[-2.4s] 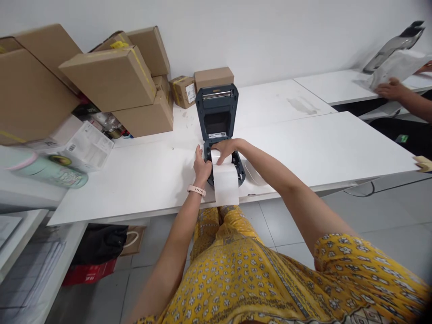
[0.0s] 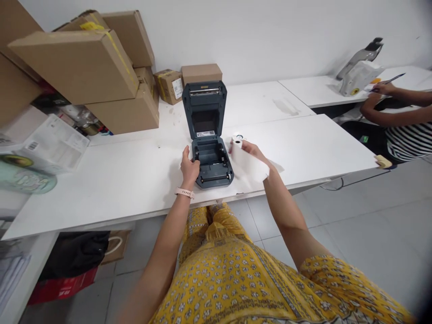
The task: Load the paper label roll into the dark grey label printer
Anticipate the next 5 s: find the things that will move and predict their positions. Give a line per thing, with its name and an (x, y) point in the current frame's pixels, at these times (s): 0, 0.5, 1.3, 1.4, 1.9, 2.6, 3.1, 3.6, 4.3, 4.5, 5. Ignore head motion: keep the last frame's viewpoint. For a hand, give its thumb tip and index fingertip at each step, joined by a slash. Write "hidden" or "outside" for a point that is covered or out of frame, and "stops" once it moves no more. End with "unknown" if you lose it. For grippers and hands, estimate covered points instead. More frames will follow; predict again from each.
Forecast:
dark grey label printer: (208, 139) (208, 139) (208, 139) (208, 139) (208, 139) (208, 139) (208, 139) (208, 139) (210, 154) (210, 158) (211, 159)
small white label roll: (237, 147) (209, 160) (209, 159) (208, 159) (209, 161) (210, 161) (210, 161) (210, 160) hidden hidden hidden
left hand: (197, 162)/(188, 145) (198, 162)/(188, 146) (198, 162)/(188, 146) (198, 162)/(188, 146) (199, 161)/(189, 147) (201, 160)/(192, 147) (202, 159)/(194, 147) (215, 177)/(193, 163) (216, 186)/(195, 168) (217, 187)/(198, 169) (202, 174)/(198, 168)
right hand: (233, 152)/(228, 146) (206, 162)/(202, 155) (209, 169)/(202, 166) (209, 172)/(203, 167) (206, 183)/(202, 174) (209, 186)/(204, 176) (209, 187)/(204, 176) (236, 126)/(228, 119) (228, 159)/(217, 146) (225, 176)/(215, 165) (229, 179)/(216, 170)

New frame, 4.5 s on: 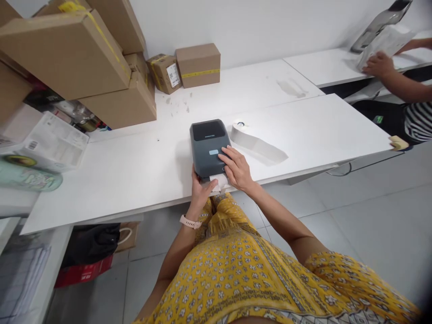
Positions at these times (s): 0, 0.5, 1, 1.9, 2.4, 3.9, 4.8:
dark grey label printer: (211, 149) (211, 151) (211, 150) (210, 149) (212, 148) (207, 127) (207, 127)
left hand: (218, 179)/(198, 162) (202, 166)/(198, 160) (215, 180)/(221, 188) (197, 182)/(199, 185) (198, 170)/(192, 157) (197, 153)/(190, 134) (196, 152)/(189, 136)
right hand: (226, 167)/(216, 156) (230, 170)/(216, 161) (233, 166)/(218, 159) (214, 155)/(213, 161) (234, 163)/(230, 146) (212, 152)/(203, 152) unknown

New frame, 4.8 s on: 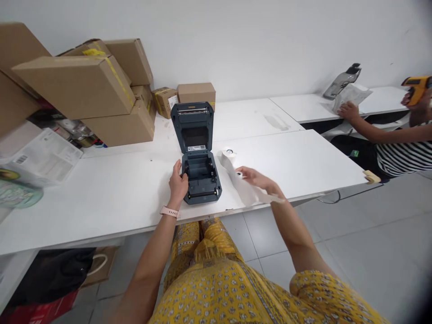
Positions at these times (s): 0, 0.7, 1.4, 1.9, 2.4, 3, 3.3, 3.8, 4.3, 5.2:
dark grey label printer: (197, 153) (197, 153) (197, 153) (197, 153) (197, 153) (197, 153) (197, 153) (197, 153) (199, 152) (199, 173)
large white label roll: (229, 157) (229, 157) (229, 154) (194, 166) (199, 171) stops
small white label roll: hidden (238, 166) (230, 174) stops
left hand: (186, 175)/(180, 159) (186, 174)/(180, 159) (186, 174)/(181, 159) (186, 176)/(179, 159) (185, 176)/(179, 159) (185, 175)/(180, 160) (186, 174)/(180, 160) (198, 187)/(186, 176) (199, 195)/(186, 181) (186, 184)/(179, 176)

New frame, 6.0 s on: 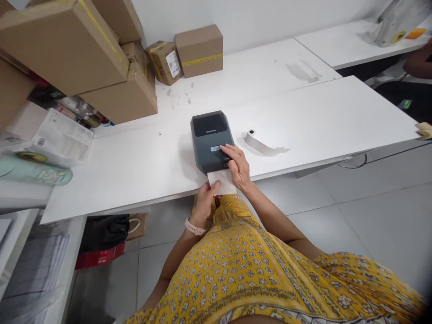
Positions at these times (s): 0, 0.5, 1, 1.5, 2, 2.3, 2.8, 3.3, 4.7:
dark grey label printer: (213, 143) (212, 143) (211, 142) (212, 143) (209, 126) (207, 121) stops
large white label roll: (211, 140) (211, 140) (211, 140) (211, 140) (211, 140) (211, 140) (211, 138) (211, 136) (234, 120)
right hand: (230, 163)/(219, 149) (216, 158)/(212, 151) (216, 157)/(214, 151) (233, 160)/(232, 143) (220, 100)/(220, 69) (206, 54)/(213, 26) (207, 140)/(198, 127) (213, 145)/(197, 129) (253, 130)/(248, 131)

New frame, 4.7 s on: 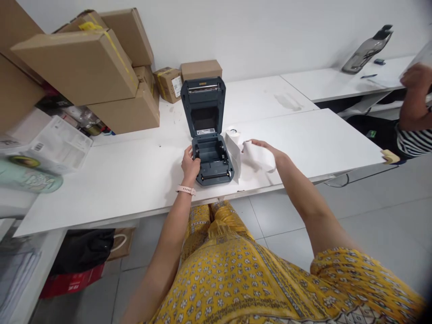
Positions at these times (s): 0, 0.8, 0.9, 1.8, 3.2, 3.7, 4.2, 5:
small white label roll: (247, 147) (211, 160) stops
right hand: (249, 147)/(244, 148) (208, 159)/(206, 159) unknown

